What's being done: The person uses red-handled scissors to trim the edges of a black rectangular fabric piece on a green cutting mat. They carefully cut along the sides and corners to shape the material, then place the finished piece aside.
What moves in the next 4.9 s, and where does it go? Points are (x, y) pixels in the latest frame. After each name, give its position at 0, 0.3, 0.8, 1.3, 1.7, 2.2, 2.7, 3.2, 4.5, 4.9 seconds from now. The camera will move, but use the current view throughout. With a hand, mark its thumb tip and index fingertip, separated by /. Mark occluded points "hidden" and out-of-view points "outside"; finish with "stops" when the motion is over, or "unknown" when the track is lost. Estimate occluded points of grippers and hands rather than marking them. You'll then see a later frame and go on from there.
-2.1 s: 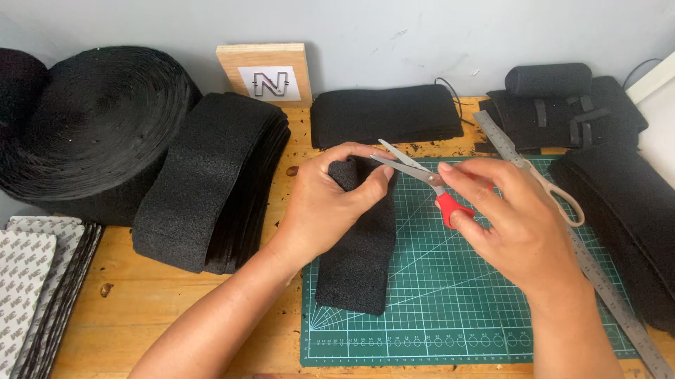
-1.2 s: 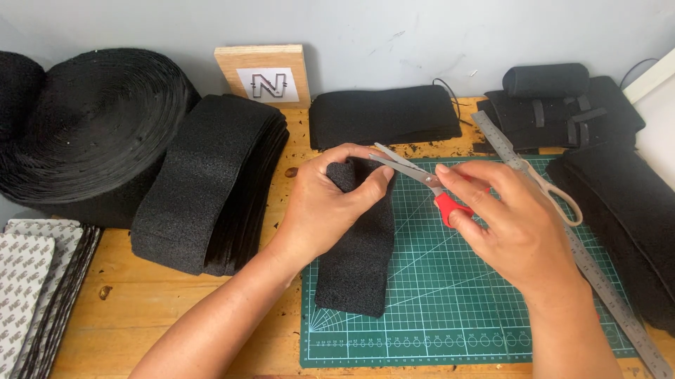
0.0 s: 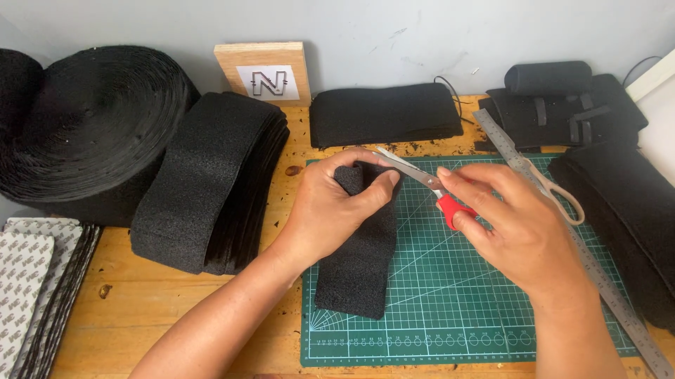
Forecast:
red-handled scissors: (436, 185) (439, 184) (432, 191) (432, 190) (433, 192) (435, 193) (454, 180) (433, 182) (444, 167) (421, 182)
black rectangular fabric piece: (361, 247) (361, 247) (364, 250) (363, 250) (362, 250) (359, 250) (366, 242) (374, 229) (359, 184) (354, 175)
left hand: (392, 175)/(394, 171) (390, 172)/(394, 166) (389, 181)/(400, 170) (397, 179)/(403, 175) (396, 181)/(405, 174) (398, 182)/(405, 179) (392, 169)/(397, 159) (380, 155)/(389, 145) (342, 138)/(348, 130) (329, 130)/(339, 122)
right hand: (455, 206)/(445, 174) (437, 230)/(444, 179) (439, 219)/(438, 177) (446, 215)/(439, 179) (448, 222)/(440, 181) (457, 218)/(441, 185) (443, 225)/(455, 182) (436, 236)/(417, 186) (423, 193)/(429, 161) (405, 210)/(406, 178)

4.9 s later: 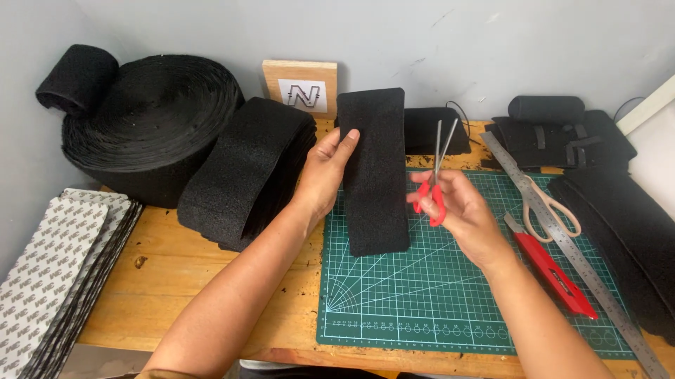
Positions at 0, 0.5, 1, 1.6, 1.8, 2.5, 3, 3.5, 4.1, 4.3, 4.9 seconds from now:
red-handled scissors: (435, 178) (401, 208) (437, 178) (455, 186) (456, 189) (496, 151) (448, 172) (454, 174) (426, 185) stops
black rectangular fabric piece: (374, 173) (357, 159) (364, 143) (408, 214) (409, 234) (396, 201) (387, 218) (388, 232) (391, 228) stops
left hand: (356, 132)/(365, 127) (327, 120)/(333, 110) (328, 122)/(327, 112) (401, 180)/(398, 125) (419, 218)/(429, 204) (379, 162)/(371, 166) (406, 173)/(403, 155) (404, 172)/(396, 169) (391, 163)/(384, 156) (405, 162)/(401, 151) (395, 158)/(385, 149)
right hand: (420, 200)/(421, 176) (407, 244)/(396, 215) (439, 221)/(428, 188) (474, 224)/(436, 197) (475, 225)/(439, 199) (500, 180)/(478, 148) (442, 212)/(440, 173) (448, 205)/(439, 168) (424, 224)/(419, 190) stops

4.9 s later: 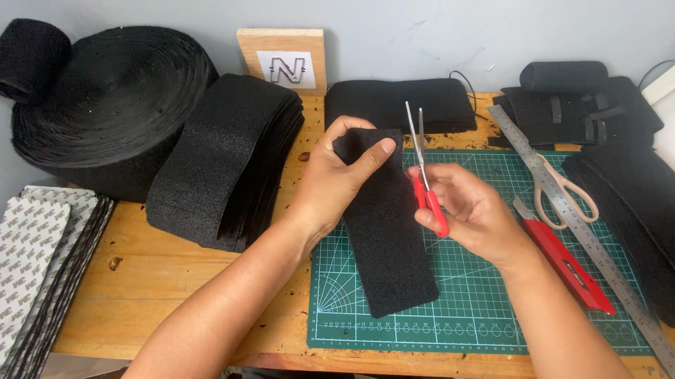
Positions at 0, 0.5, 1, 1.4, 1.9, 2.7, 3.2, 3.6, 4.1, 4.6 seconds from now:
black rectangular fabric piece: (384, 223) (388, 220) (389, 219) (395, 224) stops
left hand: (389, 143)/(378, 133) (395, 142)/(385, 133) (401, 155)/(390, 143) (399, 149)/(392, 142) (402, 154)/(394, 148) (405, 155)/(391, 153) (405, 157)/(393, 155) (406, 157)/(394, 155) (403, 156)/(387, 153) (403, 155)/(390, 151)
right hand: (418, 219)/(416, 179) (415, 212)/(425, 162) (407, 217)/(423, 165) (426, 215)/(419, 172) (422, 218)/(419, 181) (421, 215)/(421, 184) stops

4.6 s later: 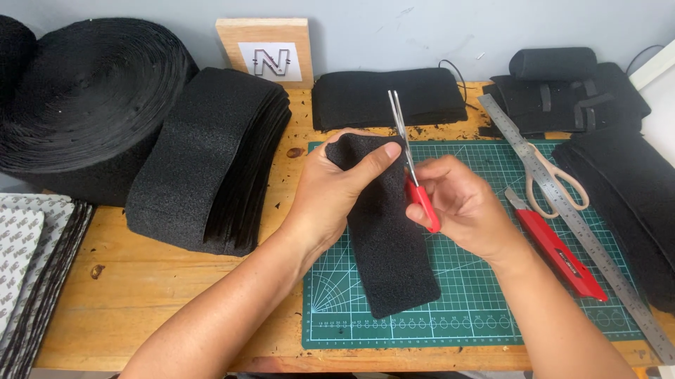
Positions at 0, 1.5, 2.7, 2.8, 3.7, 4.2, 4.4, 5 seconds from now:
red-handled scissors: (411, 168) (413, 171) (426, 179) (426, 180) (430, 189) (441, 177) (450, 169) (435, 185)
black rectangular fabric piece: (385, 225) (378, 227) (373, 232) (373, 233) (366, 236) (360, 228) (364, 218) (363, 225)
left hand: (393, 149)/(380, 145) (398, 156)/(391, 149) (406, 168)/(408, 168) (407, 169)/(407, 169) (408, 175)/(402, 175) (404, 171)/(404, 161) (400, 165)/(400, 154) (402, 168)/(401, 160)
right hand: (410, 213)/(415, 180) (413, 217)/(421, 180) (441, 227)/(438, 192) (440, 229)/(436, 191) (440, 232)/(434, 193) (454, 221)/(441, 189) (461, 216)/(449, 180) (446, 233)/(438, 192)

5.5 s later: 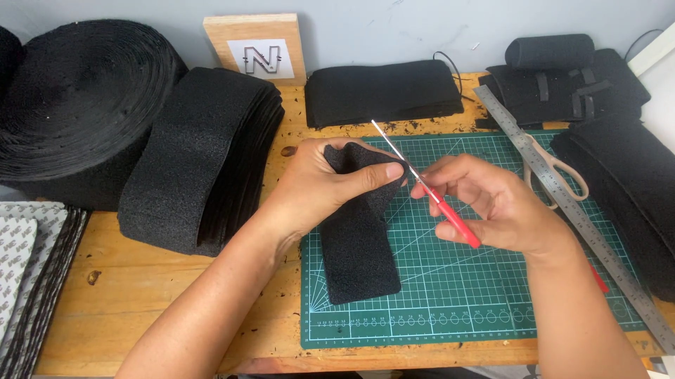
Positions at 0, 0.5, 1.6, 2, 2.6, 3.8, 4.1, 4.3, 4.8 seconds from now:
red-handled scissors: (425, 185) (443, 163) (415, 167) (413, 164) (411, 160) (412, 165) (439, 144) (433, 147) (423, 160)
black rectangular fabric piece: (355, 226) (356, 219) (383, 218) (384, 220) (383, 221) (374, 235) (375, 216) (358, 209) (350, 220)
left hand: (398, 171)/(398, 165) (392, 156)/(389, 150) (389, 147)/(386, 144) (391, 147)/(385, 150) (390, 146)/(383, 147) (392, 153)/(388, 137) (371, 137)/(380, 141) (362, 128)/(378, 130) (380, 150)/(382, 152)
right hand: (441, 234)/(431, 189) (451, 210)/(442, 172) (417, 214)/(416, 174) (413, 212)/(418, 173) (413, 212)/(419, 169) (413, 217)/(418, 169) (427, 186)/(438, 148) (423, 190)/(432, 153) (421, 206)/(420, 166)

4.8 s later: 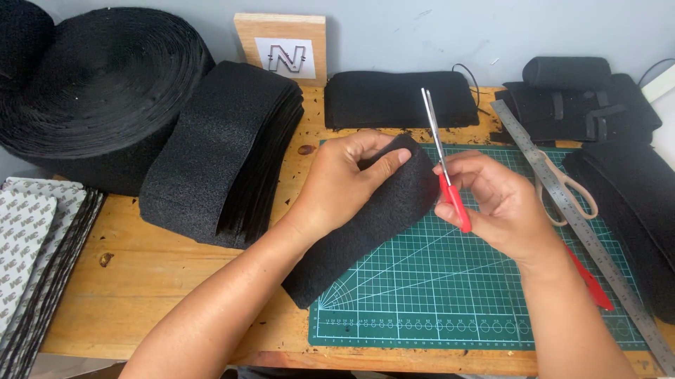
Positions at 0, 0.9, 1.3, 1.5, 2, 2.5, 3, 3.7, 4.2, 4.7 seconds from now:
red-handled scissors: (444, 167) (438, 168) (435, 172) (435, 174) (434, 183) (434, 185) (434, 186) (433, 190) (437, 194) (438, 197)
black rectangular fabric piece: (369, 221) (372, 210) (380, 212) (381, 213) (371, 228) (372, 230) (369, 233) (364, 233) (363, 236) (362, 241)
left hand: (404, 155)/(406, 157) (404, 148)/(415, 139) (412, 157)/(430, 164) (413, 157)/(427, 167) (415, 164)/(413, 182) (416, 166)/(416, 183) (417, 169)/(415, 187) (411, 175)/(416, 177) (412, 181)/(417, 181) (413, 186)/(419, 187)
right hand: (438, 212)/(441, 173) (432, 215)/(446, 165) (431, 217)/(445, 170) (430, 220)/(442, 175) (444, 229)/(443, 192) (439, 229)/(438, 192) (439, 230)/(438, 194) (434, 231)/(432, 194) (438, 237)/(435, 201) (442, 244)/(438, 206)

